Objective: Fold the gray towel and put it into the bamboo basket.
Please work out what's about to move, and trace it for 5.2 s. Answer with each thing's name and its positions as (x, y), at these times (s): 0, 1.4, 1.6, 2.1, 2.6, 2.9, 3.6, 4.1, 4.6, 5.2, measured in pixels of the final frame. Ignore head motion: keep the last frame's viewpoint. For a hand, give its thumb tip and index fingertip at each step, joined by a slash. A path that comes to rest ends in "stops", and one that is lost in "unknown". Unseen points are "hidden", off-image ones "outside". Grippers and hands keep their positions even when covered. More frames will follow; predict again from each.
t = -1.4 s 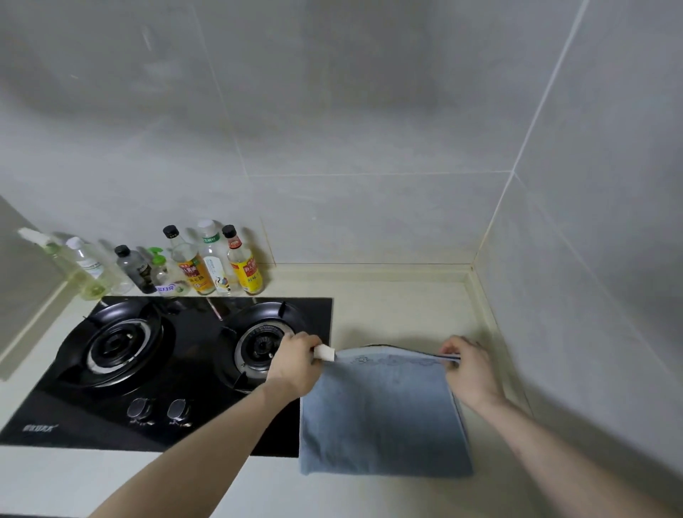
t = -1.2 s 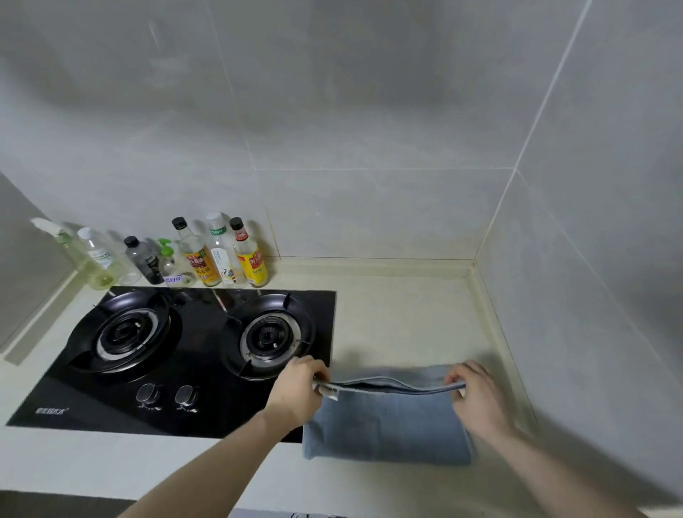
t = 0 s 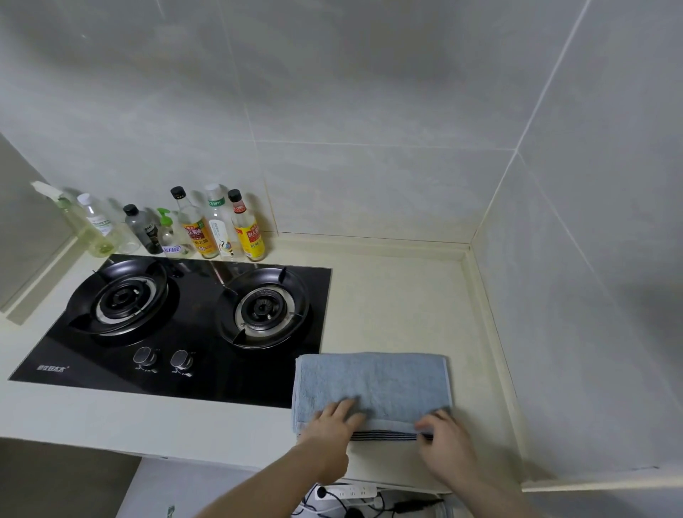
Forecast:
gray-blue towel: (372, 393) (354, 420) (357, 417) (356, 417) (359, 419) (355, 404) (363, 410) (364, 411) (360, 419) (358, 418)
left hand: (330, 451)/(363, 411) (318, 439)/(324, 412) (302, 430)/(311, 410) (328, 406)/(319, 378) (331, 405)/(322, 407) (326, 397)/(333, 390) (339, 427)/(355, 408) (338, 437)/(348, 408) (325, 459)/(344, 430) (329, 455)/(346, 424)
right hand: (420, 437)/(414, 431) (369, 416)/(361, 390) (343, 433)/(334, 405) (364, 456)/(351, 433) (360, 469)/(346, 441) (368, 448)/(360, 429) (392, 397)/(394, 391) (392, 402)/(388, 393) (399, 441)/(404, 437) (379, 409)/(388, 428)

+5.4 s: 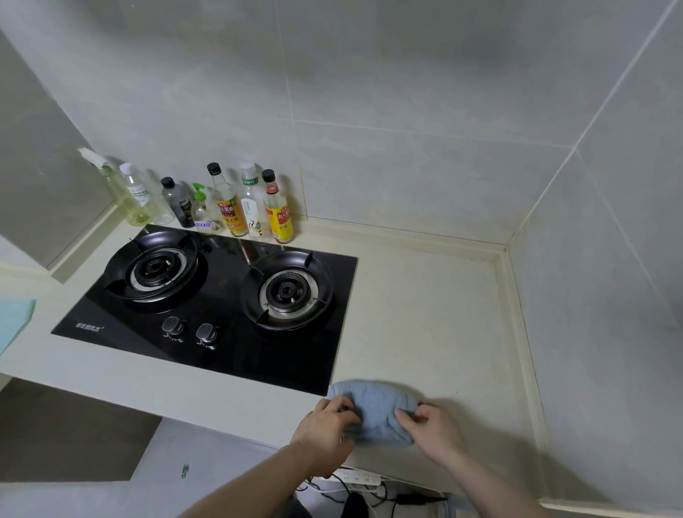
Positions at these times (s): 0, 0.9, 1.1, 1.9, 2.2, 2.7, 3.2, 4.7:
gray-blue towel: (375, 411) (373, 416) (372, 417) (370, 412) (349, 408) (234, 436) outside hidden
left hand: (352, 435)/(360, 420) (341, 411)/(333, 414) (334, 412)/(327, 415) (336, 415)/(329, 409) (313, 403)/(308, 404) (196, 445)/(189, 435) outside unknown
right hand: (394, 412)/(417, 436) (397, 417)/(419, 433) (396, 425)/(418, 437) (394, 425)/(402, 412) (373, 415)/(379, 404) (264, 435)/(274, 422) outside/(74, 503) unknown

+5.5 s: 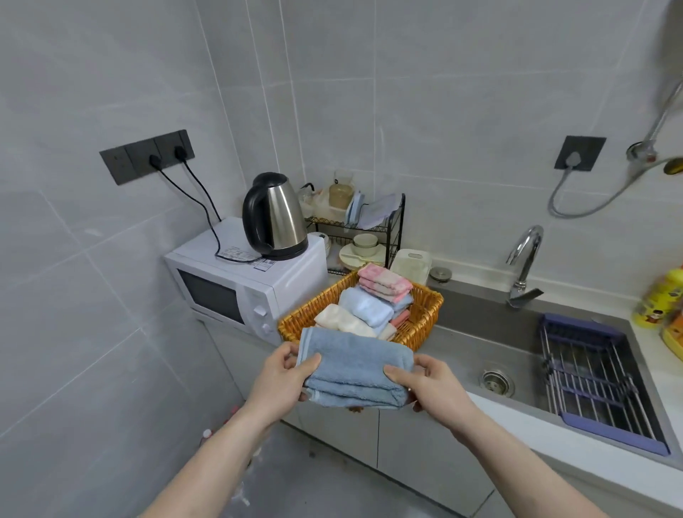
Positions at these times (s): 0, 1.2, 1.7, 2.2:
gray-blue towel: (355, 368) (359, 289) stops
left hand: (318, 353)/(315, 357) (344, 275)/(340, 281) (346, 276)/(342, 265) (351, 293)/(358, 282)
right hand: (386, 366)/(391, 365) (372, 287)/(382, 295) (374, 290)/(399, 298) (367, 297)/(378, 286)

